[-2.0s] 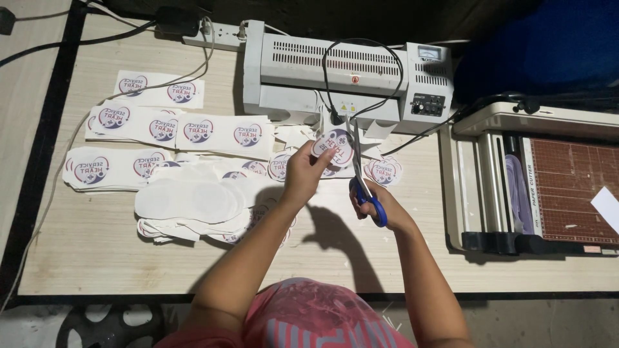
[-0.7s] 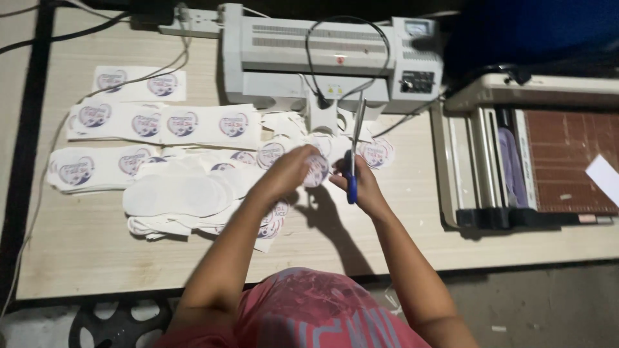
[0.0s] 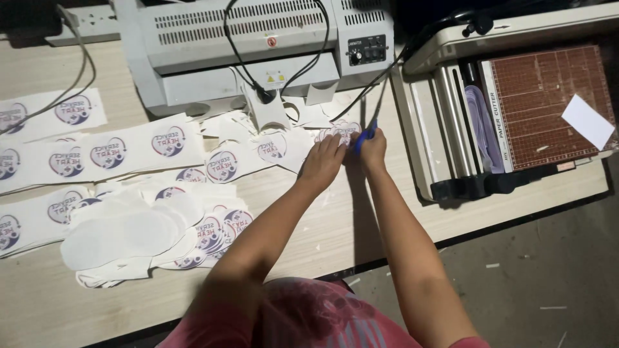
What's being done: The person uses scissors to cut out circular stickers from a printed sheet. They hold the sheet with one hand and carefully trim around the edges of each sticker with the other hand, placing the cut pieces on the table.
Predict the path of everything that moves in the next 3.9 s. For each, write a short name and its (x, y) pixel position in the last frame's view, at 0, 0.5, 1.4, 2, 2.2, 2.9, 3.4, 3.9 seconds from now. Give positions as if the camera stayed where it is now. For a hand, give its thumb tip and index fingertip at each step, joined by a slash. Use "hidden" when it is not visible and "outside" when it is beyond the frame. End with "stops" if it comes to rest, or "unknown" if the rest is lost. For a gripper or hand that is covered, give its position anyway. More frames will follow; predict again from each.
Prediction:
blue-handled scissors: (370, 126) (370, 124) (236, 159) (273, 156) (286, 151) (313, 120) (325, 114) (244, 183)
heart-logo sticker strip trimmed round: (242, 159) (242, 159) (238, 157) (251, 162) (257, 156) (275, 114) (266, 90) (220, 79)
left hand: (337, 158)/(342, 143) (328, 156)/(333, 144) (229, 183)/(230, 176) (229, 180)/(229, 182) (222, 174)/(222, 175) (244, 179)/(205, 161) (218, 130)/(217, 126) (184, 110)/(190, 111)
right hand: (354, 132)/(362, 133) (353, 132)/(363, 132) (247, 174)/(249, 166) (272, 173)/(277, 164) (272, 166)/(286, 165) (287, 128)/(291, 123) (303, 128)/(301, 128) (249, 221)/(238, 195)

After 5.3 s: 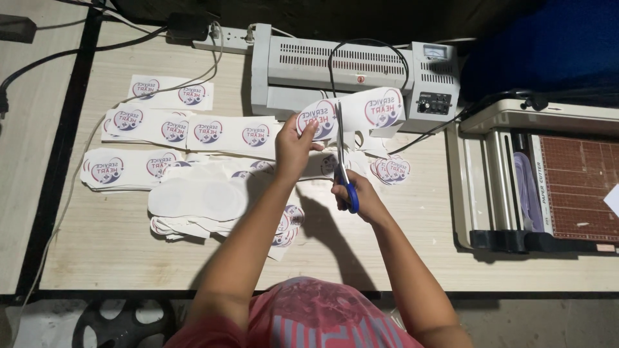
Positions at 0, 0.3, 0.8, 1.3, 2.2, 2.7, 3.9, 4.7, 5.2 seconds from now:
blue-handled scissors: (342, 168) (340, 171) (334, 178) (334, 175) (338, 168) (339, 170) (345, 167) (348, 167) (346, 172)
heart-logo sticker strip trimmed round: (331, 118) (317, 138) (307, 147) (313, 127) (320, 123) (315, 123) (322, 134) (317, 134) (310, 130)
heart-logo sticker with pointed paper margin: hidden (368, 129) (303, 183) stops
left hand: (315, 122)/(316, 116) (314, 135)/(317, 133) (307, 147)/(307, 145) (311, 134)/(309, 125) (315, 131)/(318, 128) (310, 127)/(309, 122) (319, 133)/(320, 135) (315, 131)/(316, 131) (305, 125)/(301, 117)
right hand: (331, 188)/(336, 187) (338, 189)/(335, 190) (328, 191)/(333, 197) (335, 204)/(320, 193) (337, 200)/(324, 186) (326, 197)/(330, 189) (340, 197)/(336, 187) (344, 198)/(343, 188) (340, 203)/(344, 195)

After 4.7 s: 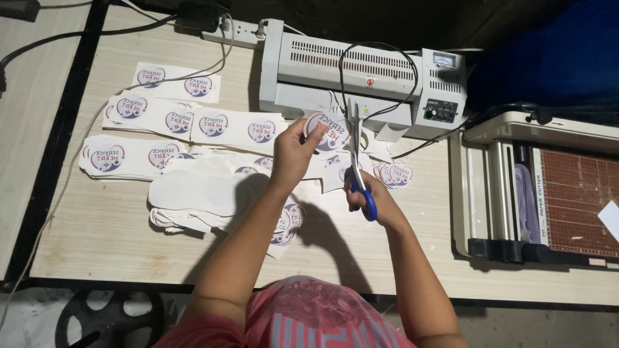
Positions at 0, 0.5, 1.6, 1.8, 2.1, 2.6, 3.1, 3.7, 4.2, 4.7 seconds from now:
blue-handled scissors: (355, 167) (352, 172) (345, 169) (341, 173) (343, 170) (344, 169) (344, 166) (344, 166) (354, 164) (354, 168)
heart-logo sticker strip trimmed round: (327, 131) (320, 128) (319, 124) (323, 121) (326, 122) (326, 122) (334, 128) (337, 130) (340, 134) (335, 133)
left hand: (325, 129)/(326, 129) (315, 122)/(311, 114) (314, 124)/(318, 118) (319, 120)/(321, 113) (323, 122)/(324, 116) (323, 123)/(325, 117) (331, 128)/(333, 126) (333, 131)/(336, 130) (338, 137)/(339, 135) (330, 132)/(331, 131)
right hand: (350, 197)/(347, 188) (345, 202)/(348, 195) (357, 200)/(331, 190) (351, 208)/(331, 194) (351, 205)/(333, 192) (347, 202)/(336, 192) (358, 199)/(330, 190) (344, 198)/(329, 189) (358, 199)/(341, 186) (352, 199)/(345, 190)

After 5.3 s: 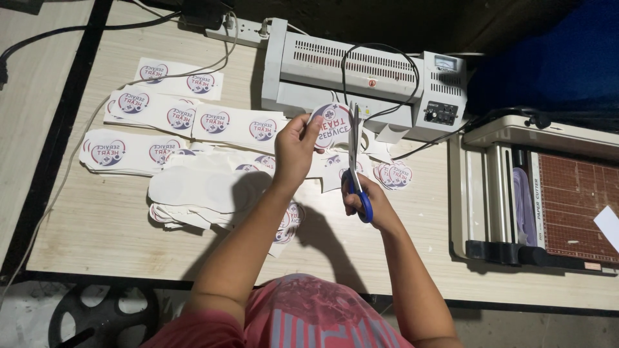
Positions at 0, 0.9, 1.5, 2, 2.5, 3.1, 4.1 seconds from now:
heart-logo sticker strip trimmed round: (330, 127) (329, 134) (327, 132) (326, 134) (324, 136) (322, 142) (321, 146)
left hand: (320, 119)/(326, 120) (324, 126)/(323, 123) (316, 122)/(319, 118) (332, 139)/(335, 147) (330, 142)/(331, 147) (328, 150)/(321, 161) (325, 153)/(315, 164)
right hand: (345, 198)/(345, 192) (358, 205)/(349, 196) (349, 202)/(348, 195) (354, 206)/(346, 196) (347, 202)/(347, 196) (358, 212)/(346, 196) (349, 210)/(352, 198)

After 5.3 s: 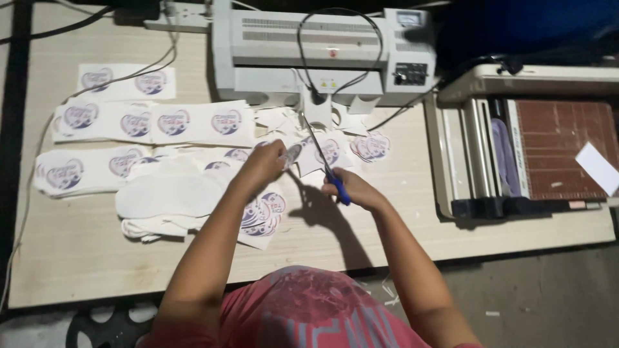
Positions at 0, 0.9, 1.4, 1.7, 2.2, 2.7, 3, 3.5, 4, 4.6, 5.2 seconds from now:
blue-handled scissors: (327, 169) (407, 134) (404, 132) (355, 152) (337, 160) (332, 163) (316, 174) (317, 160) (324, 152) (330, 149) (331, 140)
heart-logo sticker strip trimmed round: (290, 156) (383, 143) (372, 145) stops
heart-logo sticker with pointed paper margin: (325, 154) (325, 154) (325, 154) (325, 154) (306, 157) (264, 128) (284, 123) (289, 102) (299, 97) (298, 111) (296, 107)
left hand: (284, 160)/(281, 156) (377, 149)/(380, 141) (365, 151)/(367, 144) (327, 159)/(316, 138) (313, 165)/(302, 149) (266, 132)/(259, 127) (283, 132)/(288, 129) (291, 114)/(288, 111) (281, 109)/(286, 110) (283, 113)/(286, 119) (299, 121)/(294, 114)
right hand: (322, 189)/(325, 183) (395, 142)/(401, 143) (390, 140)/(400, 142) (347, 162)/(353, 157) (333, 178)/(343, 171) (327, 184)/(334, 171) (312, 195)/(313, 190) (310, 181)/(308, 178) (318, 172)/(321, 173) (324, 169)/(329, 170) (317, 164)/(316, 155)

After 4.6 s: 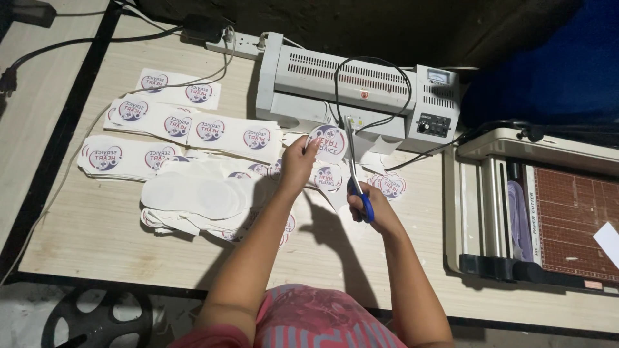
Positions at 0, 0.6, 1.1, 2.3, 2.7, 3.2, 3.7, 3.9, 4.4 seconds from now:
blue-handled scissors: (356, 180) (359, 171) (395, 130) (352, 170) (352, 169) (350, 178) (347, 178) (354, 175) (357, 179)
heart-logo sticker with pointed paper margin: (328, 143) (326, 139) (348, 149) (340, 134) (340, 133) (333, 129) (334, 127) (338, 133) (332, 130)
left hand: (319, 141)/(320, 147) (332, 150)/(328, 144) (341, 152)/(340, 146) (344, 144)/(347, 138) (344, 144)/(348, 143) (333, 139)/(331, 137) (328, 137)/(328, 137) (335, 142)/(332, 141) (328, 138)/(328, 135)
right hand: (348, 197)/(351, 199) (343, 190)/(343, 183) (366, 152)/(374, 144) (349, 207)/(338, 168) (346, 203)/(335, 187) (337, 204)/(337, 196) (333, 204)/(336, 199) (352, 207)/(341, 193) (345, 203)/(347, 197)

